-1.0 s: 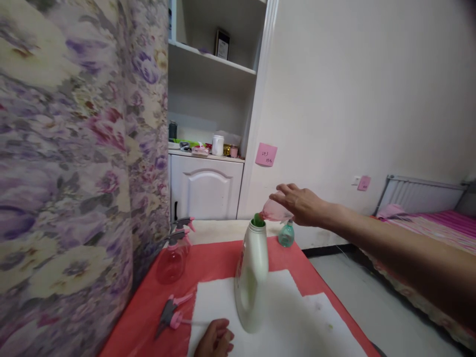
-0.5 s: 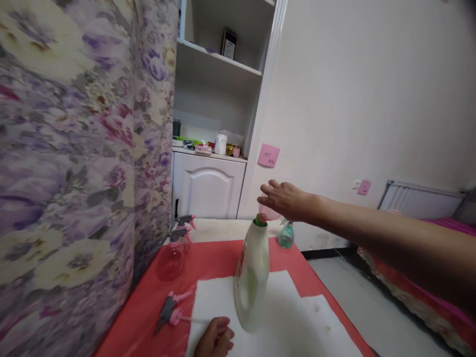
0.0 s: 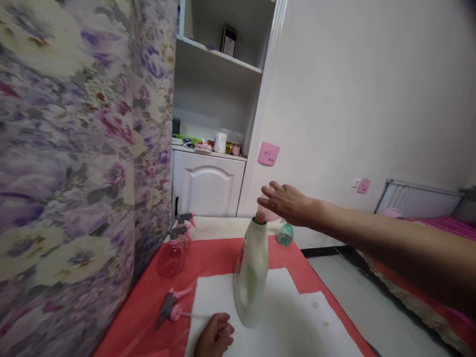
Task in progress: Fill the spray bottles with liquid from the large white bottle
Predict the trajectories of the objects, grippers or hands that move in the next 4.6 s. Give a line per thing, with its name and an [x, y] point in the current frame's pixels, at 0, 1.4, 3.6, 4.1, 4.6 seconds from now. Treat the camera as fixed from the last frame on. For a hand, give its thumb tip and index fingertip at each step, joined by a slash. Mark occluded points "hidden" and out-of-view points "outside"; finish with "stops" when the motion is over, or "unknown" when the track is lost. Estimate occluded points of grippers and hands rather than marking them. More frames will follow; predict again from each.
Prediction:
clear pink spray bottle body: [269, 211] [296, 322] [291, 344] stops
pink and gray sprayer head: [170, 307] [170, 307] hidden [277, 278] [281, 298]
right hand: [282, 209]/[265, 205] outside/[303, 307] outside/[295, 315] outside/[299, 316] outside/[299, 315]

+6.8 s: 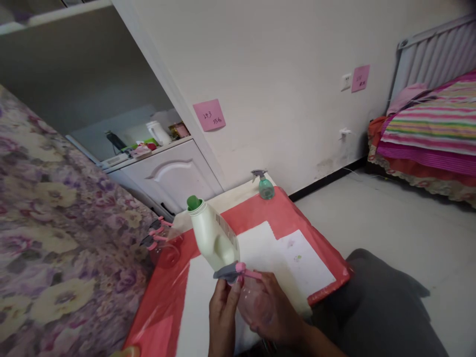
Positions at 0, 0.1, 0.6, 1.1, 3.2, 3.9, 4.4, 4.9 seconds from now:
pink and gray sprayer head: [232, 272] [230, 271] [228, 270] [227, 269] [225, 267] [219, 275] [216, 274] hidden
left hand: [238, 282]/[237, 268] [238, 282]/[235, 268] [235, 283]/[234, 278] [237, 278]/[237, 274] [232, 280]/[239, 274] [228, 284]/[234, 276] [226, 284]/[232, 276] unknown
right hand: [256, 327]/[256, 274] [256, 328]/[257, 275] [263, 327]/[260, 277] [264, 323]/[263, 274] unknown

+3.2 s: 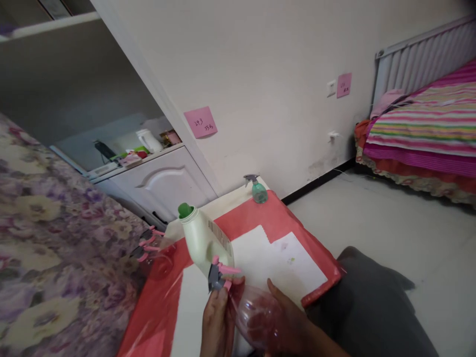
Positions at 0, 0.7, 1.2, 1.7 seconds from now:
pink and gray sprayer head: [218, 275] [212, 283] [209, 283] hidden

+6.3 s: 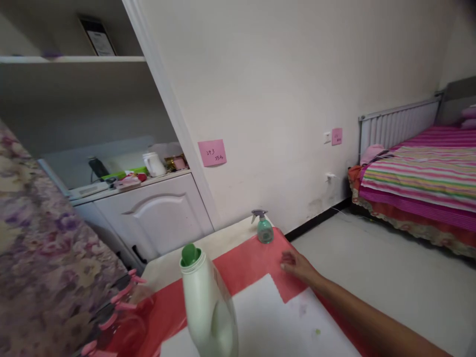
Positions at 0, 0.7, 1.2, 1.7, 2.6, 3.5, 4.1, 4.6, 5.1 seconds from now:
green spray bottle body: [265, 232] [264, 232] [283, 250] outside outside outside outside outside outside
gray sprayer head with pale green trigger: [259, 214] [261, 215] [281, 223] outside outside outside outside outside outside
right hand: [281, 265]/[281, 256] [262, 237]/[268, 223] [280, 260]/[282, 236] outside/[267, 353] outside outside outside outside outside

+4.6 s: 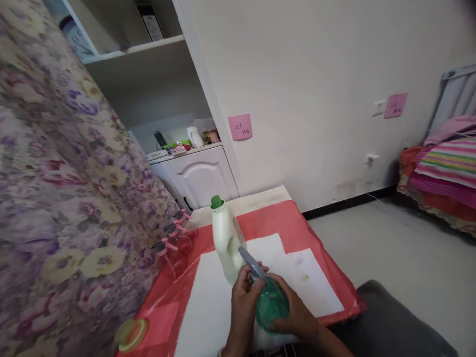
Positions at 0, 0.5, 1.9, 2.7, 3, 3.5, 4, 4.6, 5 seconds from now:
green spray bottle body: [271, 305] [273, 305] [271, 299] [270, 296] [270, 298] [270, 298] stops
gray sprayer head with pale green trigger: [253, 264] [255, 261] [251, 265] [250, 263] [247, 257] [249, 262] [237, 256] [228, 259] [230, 264]
left hand: [263, 276]/[261, 267] [264, 275]/[262, 267] [260, 271]/[257, 263] [259, 269]/[257, 264] [255, 268]/[257, 261] [258, 270]/[258, 264] [248, 267]/[247, 256] [237, 268]/[234, 255] [242, 274]/[237, 260]

